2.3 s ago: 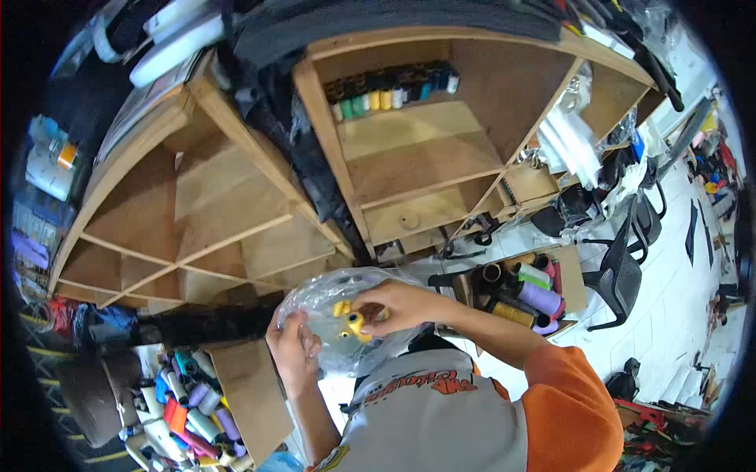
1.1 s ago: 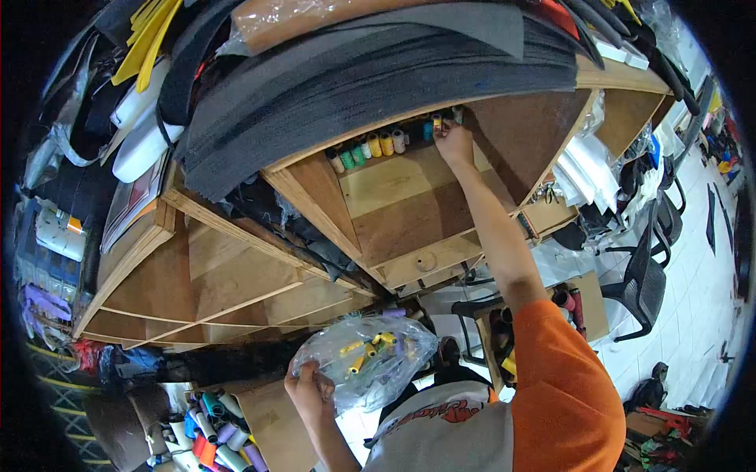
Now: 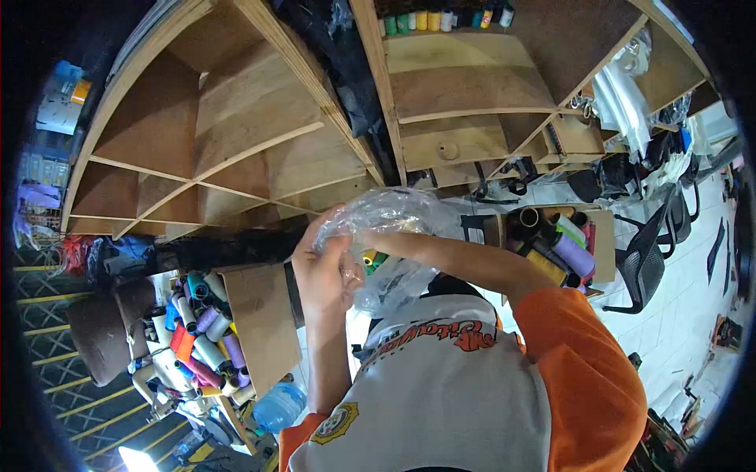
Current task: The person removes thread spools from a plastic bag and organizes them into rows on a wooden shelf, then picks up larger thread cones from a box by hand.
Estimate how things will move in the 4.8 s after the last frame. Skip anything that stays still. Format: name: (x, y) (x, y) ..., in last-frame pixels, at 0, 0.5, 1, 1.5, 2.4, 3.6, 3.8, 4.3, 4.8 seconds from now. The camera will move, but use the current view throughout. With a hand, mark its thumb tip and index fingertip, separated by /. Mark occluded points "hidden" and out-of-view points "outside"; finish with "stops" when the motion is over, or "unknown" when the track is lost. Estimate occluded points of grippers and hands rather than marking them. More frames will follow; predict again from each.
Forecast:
clear plastic bag of spools: (387, 248) (386, 256) (382, 239) (375, 230) (375, 227) (430, 248) (425, 229) (410, 212) (410, 211)
small yellow thread spool: hidden (369, 253) (519, 29) (497, 19) stops
yellow thread spool with dark core: hidden hidden hidden hidden hidden hidden (427, 235) (492, 24) (503, 21)
left hand: (343, 232)/(342, 212) (322, 236)/(324, 217) (322, 229)/(323, 215) (309, 228)/(310, 225) (316, 221)/(315, 211) (373, 223)/(374, 200) (375, 208)/(376, 190) (361, 193)/(360, 178) (353, 200)/(350, 184)
right hand: (350, 236)/(344, 224) (373, 256)/(369, 241) (515, 39)/(525, 34) (493, 23)/(504, 21) (498, 68)/(478, 65) (389, 243)/(386, 236) (436, 248)/(428, 229) (488, 20)/(501, 15) (510, 22)/(512, 24)

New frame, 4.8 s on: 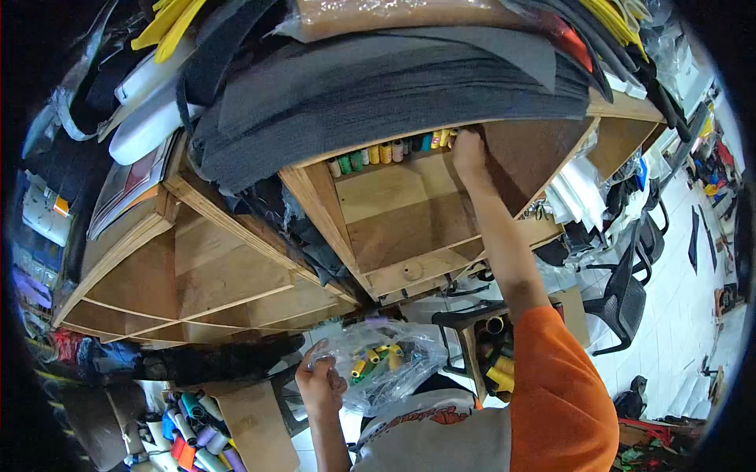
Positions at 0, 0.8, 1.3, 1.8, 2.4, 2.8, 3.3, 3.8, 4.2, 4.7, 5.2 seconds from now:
clear plastic bag of spools: (380, 362) (375, 368) (387, 389) (387, 405) (365, 390) (350, 387) (351, 383) (347, 385) (342, 383) (357, 399) (369, 412)
thick yellow thread spool: hidden hidden hidden hidden (372, 401) (375, 218) (347, 165) (334, 170) (337, 188) stops
left hand: (330, 359)/(325, 343) (327, 364)/(322, 346) (342, 375)/(341, 355) (341, 391)/(339, 370) (321, 384)/(320, 365) (298, 379)/(299, 369) (294, 381)/(296, 381) (294, 385)/(296, 385) (290, 382)/(289, 370) (315, 391)/(311, 372) (323, 390)/(327, 382)
right hand: (459, 139)/(461, 139) (460, 141)/(462, 137) (354, 368)/(350, 356) (363, 376)/(359, 360) (391, 407)/(369, 387) (380, 223)/(373, 201) (357, 169)/(359, 161) (340, 176)/(346, 167) (383, 212)/(369, 216) (366, 359)/(365, 353) (385, 423)/(374, 403)

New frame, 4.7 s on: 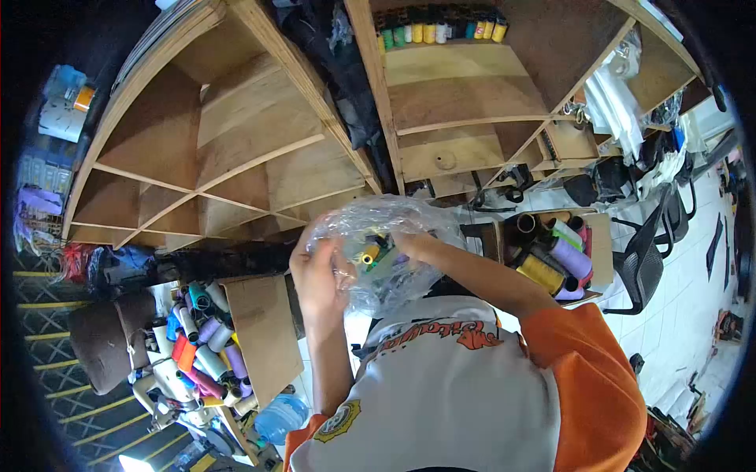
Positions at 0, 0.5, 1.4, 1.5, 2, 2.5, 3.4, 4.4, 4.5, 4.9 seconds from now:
clear plastic bag of spools: (380, 251) (391, 274) (369, 247) (362, 255) (375, 254) (374, 239) (407, 234) (366, 236) (361, 237) (372, 251)
thick yellow thread spool: hidden (395, 253) (475, 65) (388, 158) (336, 192) (317, 171) (415, 42) hidden hidden hidden
left hand: (333, 234)/(331, 215) (342, 238)/(347, 231) (301, 205)/(309, 199) (305, 207)/(313, 200) (325, 216)/(324, 200) (304, 198)/(312, 183) (361, 210)/(350, 192) (324, 223)/(304, 205) (322, 226)/(302, 205) (342, 243)/(326, 214)
right hand: (389, 239)/(388, 235) (414, 265)/(403, 244) (544, 49)/(440, 85) (411, 133)/(398, 164) (360, 186)/(389, 213) (489, 147)/(490, 116) (415, 46)/(422, 42) (423, 73)/(414, 76) (423, 183)/(406, 197) (358, 242)/(354, 232)

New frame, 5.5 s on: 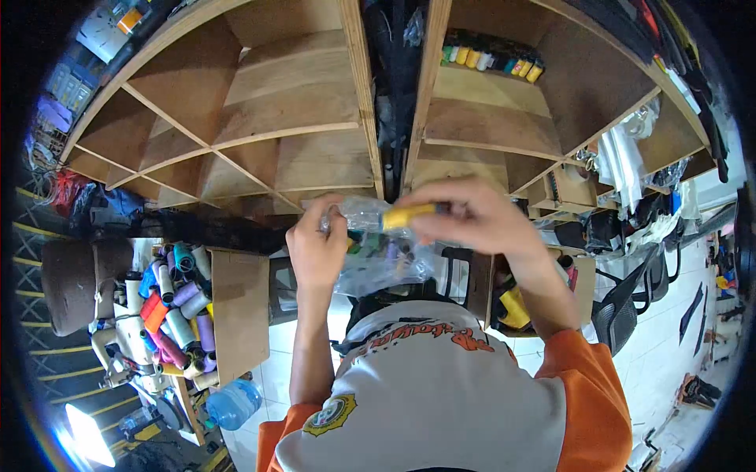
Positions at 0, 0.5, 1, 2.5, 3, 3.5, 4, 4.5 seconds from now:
clear plastic bag of spools: (378, 250) (329, 239) (346, 287) (330, 306) (342, 295) (345, 290) (337, 291) (334, 301)
slim yellow spool with blue core: (411, 215) (429, 116) (376, 170) (343, 176) (365, 169) (365, 165) (358, 172) (358, 187)
left hand: (337, 206)/(337, 201) (254, 195)/(263, 187) (370, 194)/(352, 166) (329, 191)/(336, 211) (352, 185)/(352, 210) (355, 178)/(351, 200) (348, 187)/(340, 207) (347, 202)/(339, 226)
right hand: (416, 224)/(401, 211) (457, 123)/(421, 121) (384, 183)/(370, 165) (390, 241)/(389, 232) (401, 225)/(399, 214) (392, 216)/(393, 199) (381, 212)/(384, 198) (380, 221)/(378, 206)

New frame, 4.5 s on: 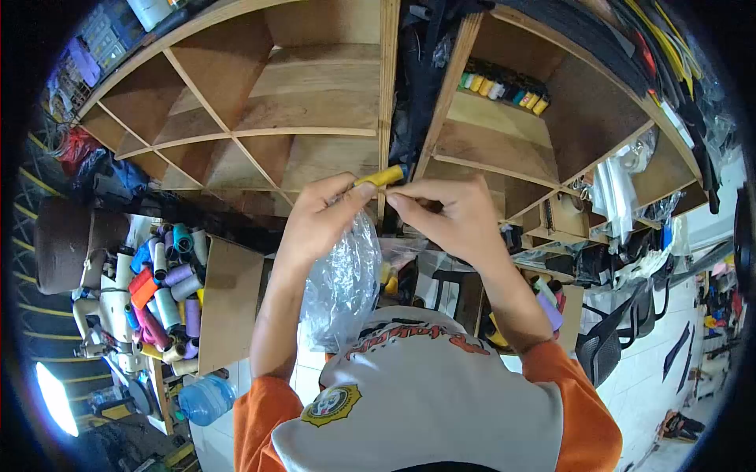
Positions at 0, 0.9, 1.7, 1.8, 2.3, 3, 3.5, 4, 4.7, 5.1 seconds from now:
clear plastic bag of spools: (343, 281) (349, 294) (353, 292) (355, 299) (352, 291) (347, 291) (347, 285) (345, 289) (346, 297) (337, 303)
slim yellow spool with blue core: (380, 178) (400, 204) (401, 201) (410, 216) (402, 203) (397, 204) (392, 195) (395, 206) (394, 211) (381, 207)
left hand: (369, 189)/(357, 212) (386, 215)/(372, 232) (386, 214)/(376, 226) (397, 229)/(386, 236) (389, 213)/(377, 226) (384, 213)/(374, 227) (380, 206)/(368, 220) (382, 215)/(367, 231) (383, 222)/(369, 239) (367, 220)/(354, 243)
right hand: (399, 207)/(398, 195) (413, 190)/(403, 184) (410, 191)/(404, 184) (406, 181)/(402, 175) (409, 236)/(401, 226) (409, 229)/(399, 220) (414, 221)/(411, 213) (421, 203)/(414, 192) (410, 193)/(403, 182) (402, 210)/(395, 206)

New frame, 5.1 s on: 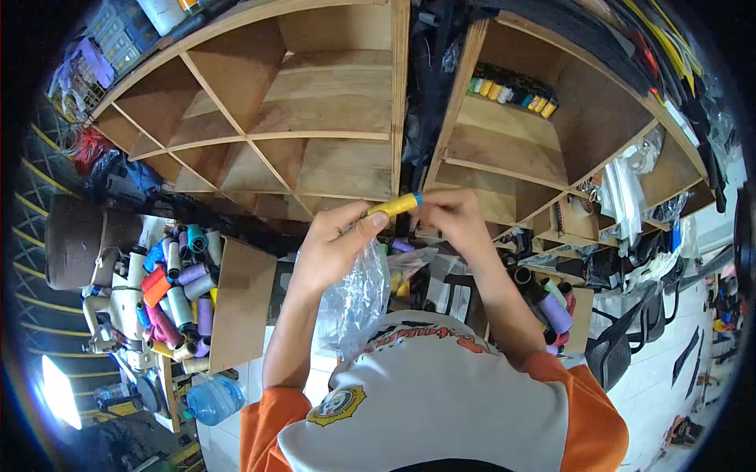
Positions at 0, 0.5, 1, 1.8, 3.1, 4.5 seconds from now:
clear plastic bag of spools: (352, 297) (346, 295) (346, 295) (343, 300) (370, 284) (369, 256)
slim yellow spool with blue core: (396, 205) (384, 199) (381, 203) (379, 202) (404, 189) (473, 90)
left hand: (382, 218)/(369, 240) (372, 209)/(369, 226) (372, 211)/(372, 226) (367, 211)/(359, 235) (390, 187)/(396, 227) (345, 193)/(354, 220)
right hand: (415, 209)/(408, 205) (404, 227)/(400, 220) (396, 224)/(397, 218) (396, 219)/(393, 217) (405, 200)/(396, 187) (474, 90)/(474, 89)

